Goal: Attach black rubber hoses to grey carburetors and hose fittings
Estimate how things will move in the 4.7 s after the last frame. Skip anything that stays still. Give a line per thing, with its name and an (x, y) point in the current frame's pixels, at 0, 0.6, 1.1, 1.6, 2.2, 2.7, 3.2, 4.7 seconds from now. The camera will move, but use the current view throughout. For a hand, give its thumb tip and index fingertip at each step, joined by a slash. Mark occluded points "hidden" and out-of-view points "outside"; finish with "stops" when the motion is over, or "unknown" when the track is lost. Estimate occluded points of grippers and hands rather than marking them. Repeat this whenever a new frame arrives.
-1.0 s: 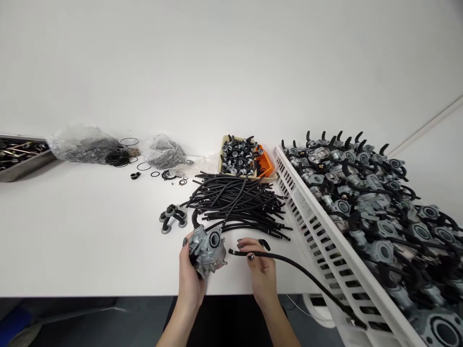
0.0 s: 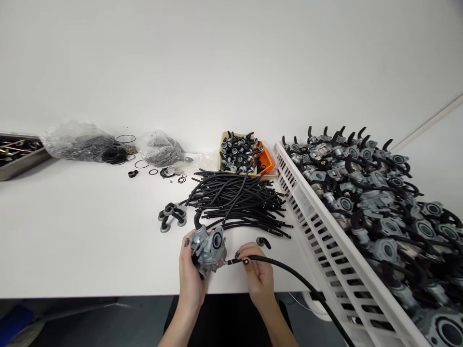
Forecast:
grey carburetor: (208, 249) (205, 249) (207, 250) (206, 250) (204, 250) (215, 258) (217, 261) (220, 281)
black rubber hose: (295, 275) (280, 290) (277, 289) (275, 292) (278, 287) (240, 227) (232, 222) (191, 258)
right hand: (246, 256)/(238, 262) (241, 262)/(233, 269) (239, 262)/(232, 269) (235, 262)/(229, 267) (233, 262)/(227, 264) (235, 258)/(238, 258) (236, 267)/(234, 236) (241, 300)/(224, 254)

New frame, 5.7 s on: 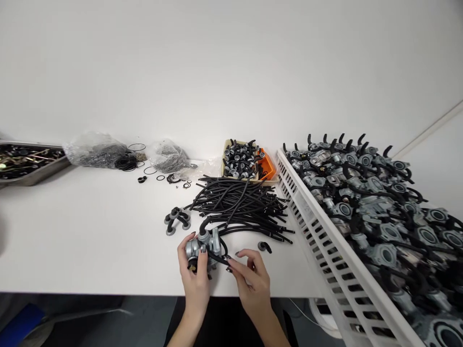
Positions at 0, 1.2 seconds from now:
right hand: (237, 264)/(226, 259) (228, 270)/(234, 239)

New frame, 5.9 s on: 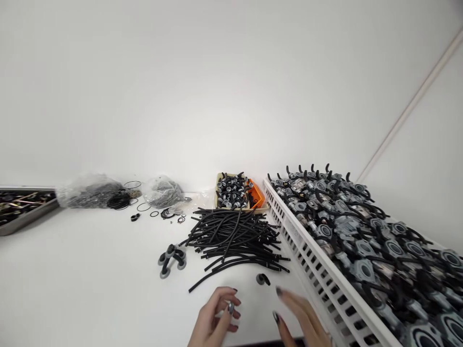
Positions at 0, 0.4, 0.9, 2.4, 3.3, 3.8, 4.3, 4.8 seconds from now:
grey fitting with black rubber elbow: (263, 279) (265, 283) (266, 285) (184, 274) (185, 278) (184, 282) (185, 280) (182, 274)
grey fitting with black rubber elbow: hidden hidden hidden (151, 296) (160, 281) (167, 271) (171, 272) (172, 272)
left hand: (231, 301)/(238, 296) (217, 248)/(221, 247) (222, 194)/(219, 188) (149, 291)/(147, 278) (153, 275)/(151, 269) (160, 268)/(156, 263) (167, 265)/(162, 260) (171, 267)/(163, 261)

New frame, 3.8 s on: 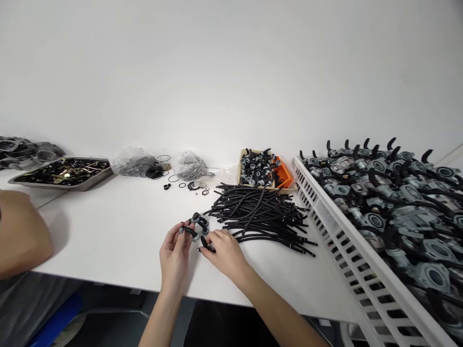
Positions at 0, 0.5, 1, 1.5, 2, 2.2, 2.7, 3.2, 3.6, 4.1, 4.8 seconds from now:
grey fitting with black rubber elbow: (206, 244) (206, 243) (204, 237) (206, 237) (206, 235) stops
grey fitting with black rubber elbow: (192, 233) (195, 234) (195, 234) (195, 240) (200, 249) stops
left hand: (185, 229)/(182, 225) (191, 228)/(187, 224) (195, 230)/(188, 225) (196, 240)/(189, 232) (207, 253)/(198, 236) (206, 252)/(197, 234) stops
right hand: (201, 248)/(206, 246) (200, 246)/(202, 235) (205, 243)/(202, 227) (207, 244)/(205, 237) (207, 242)/(203, 236) (207, 238)/(202, 232) stops

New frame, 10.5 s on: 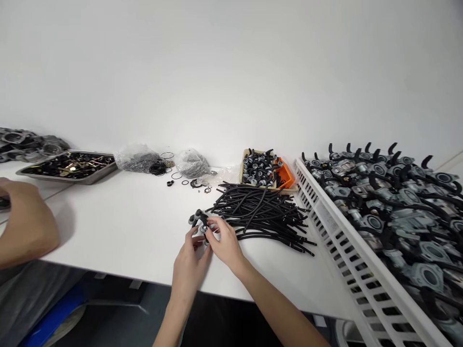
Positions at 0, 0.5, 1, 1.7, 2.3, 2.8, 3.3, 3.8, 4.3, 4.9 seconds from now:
left hand: (210, 242)/(199, 228) (208, 243)/(200, 227) (206, 245)/(199, 228) (209, 243)/(200, 227) (208, 245)/(196, 230) (221, 268)/(221, 253) (255, 263)/(260, 252) (282, 211)/(282, 203) (261, 170)/(262, 166) (269, 167)/(266, 161)
right hand: (209, 229)/(205, 220) (207, 230)/(203, 223) (208, 229)/(203, 224) (206, 230)/(203, 224) (212, 227)/(209, 218) (245, 212)/(241, 207) (292, 242)/(286, 235) (289, 250)/(281, 244) stops

